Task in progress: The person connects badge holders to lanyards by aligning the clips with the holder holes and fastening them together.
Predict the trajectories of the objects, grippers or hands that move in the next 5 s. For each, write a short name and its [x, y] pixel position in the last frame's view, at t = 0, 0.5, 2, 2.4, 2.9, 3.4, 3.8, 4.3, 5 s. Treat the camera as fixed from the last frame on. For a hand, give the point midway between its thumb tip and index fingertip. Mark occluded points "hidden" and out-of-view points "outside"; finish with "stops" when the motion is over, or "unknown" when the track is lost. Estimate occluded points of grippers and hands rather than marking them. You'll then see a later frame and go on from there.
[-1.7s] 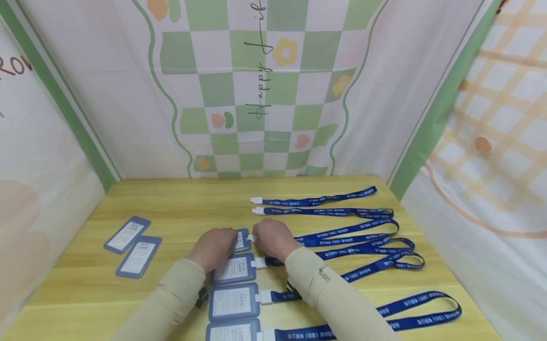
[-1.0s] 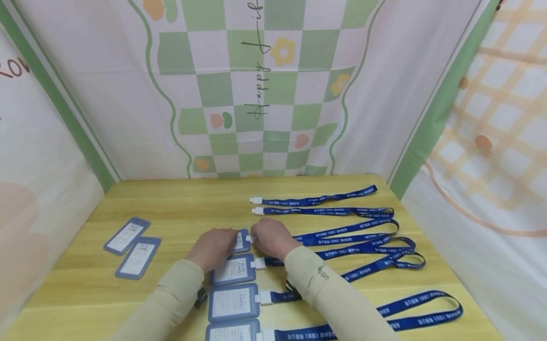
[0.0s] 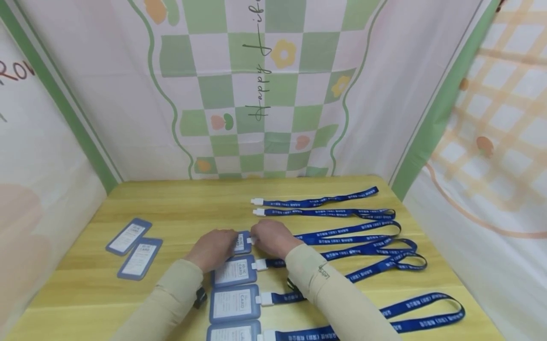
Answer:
right hand: [266, 241] [267, 240] [269, 242] [268, 243] [267, 232] [270, 216] [272, 212] [272, 214] [274, 218]

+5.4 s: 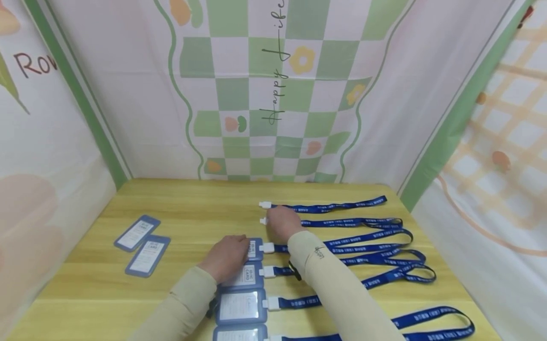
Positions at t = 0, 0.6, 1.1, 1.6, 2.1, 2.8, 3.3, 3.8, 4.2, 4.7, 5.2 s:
blue badge holder: [148, 256] [148, 256] [148, 256] [148, 256] [148, 256] [148, 256] [147, 256] [148, 256] [150, 255] [160, 253] [171, 249]
left hand: [260, 248] [260, 248] [260, 248] [260, 248] [258, 249] [225, 246] [184, 252] [175, 254] [177, 257] [182, 254] [193, 253]

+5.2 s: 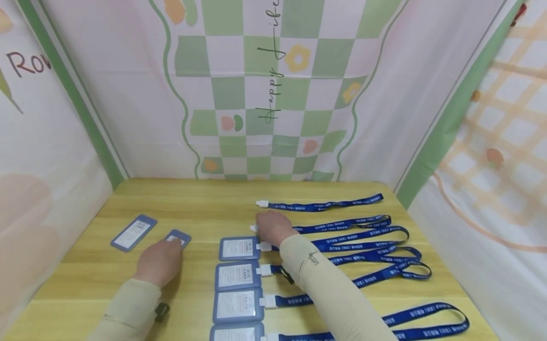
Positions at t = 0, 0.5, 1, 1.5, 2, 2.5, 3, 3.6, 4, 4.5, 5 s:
blue badge holder: [168, 248] [175, 246] [180, 245] [186, 244] [189, 243] [193, 242] [196, 239] [204, 235] [213, 232] [219, 230] [223, 229]
left hand: [189, 252] [197, 252] [201, 252] [206, 249] [209, 248] [213, 247] [215, 244] [223, 240] [227, 237] [233, 236] [237, 235]

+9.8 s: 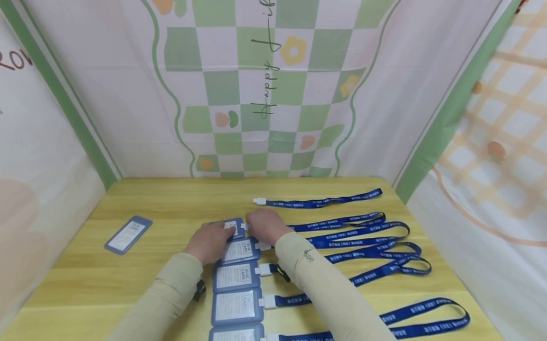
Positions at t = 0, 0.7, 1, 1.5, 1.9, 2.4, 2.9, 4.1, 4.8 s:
right hand: [261, 228] [261, 229] [261, 228] [265, 226] [268, 227] [271, 226] [270, 225] [270, 212] [269, 210]

